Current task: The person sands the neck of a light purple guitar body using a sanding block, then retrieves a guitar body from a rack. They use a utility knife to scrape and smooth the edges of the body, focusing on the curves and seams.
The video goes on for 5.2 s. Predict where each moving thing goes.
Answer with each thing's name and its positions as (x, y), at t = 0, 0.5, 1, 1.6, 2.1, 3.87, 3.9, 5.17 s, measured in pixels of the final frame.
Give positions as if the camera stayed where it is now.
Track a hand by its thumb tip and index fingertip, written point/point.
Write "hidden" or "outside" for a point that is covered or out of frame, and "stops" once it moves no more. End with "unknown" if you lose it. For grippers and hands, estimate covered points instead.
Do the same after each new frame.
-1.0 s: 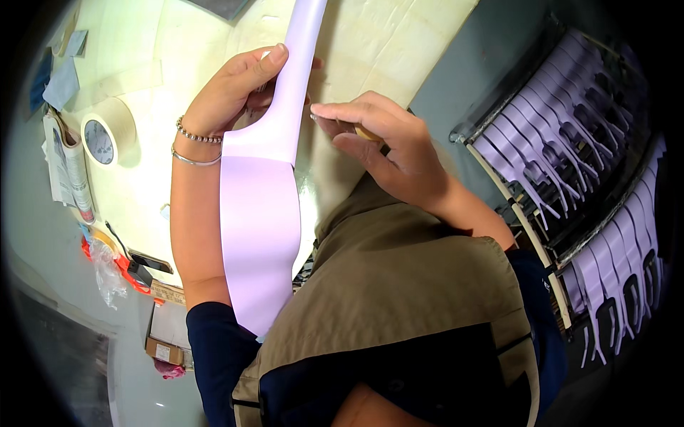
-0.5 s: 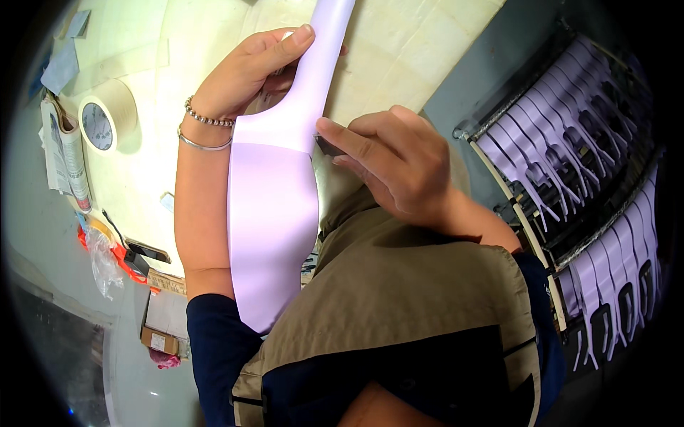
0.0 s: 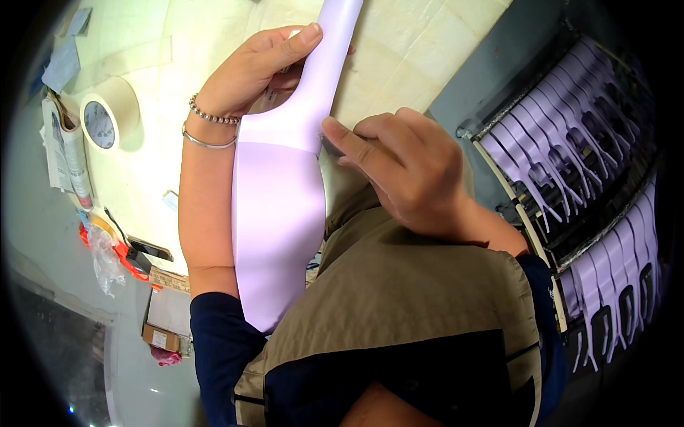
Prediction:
right hand: (354, 156)/(330, 122) (359, 155)/(329, 126) (356, 159)/(329, 133) (360, 157)/(330, 133) (354, 161)/(329, 134) (354, 159)/(330, 141) (357, 158)/(332, 139) (352, 150)/(328, 145)

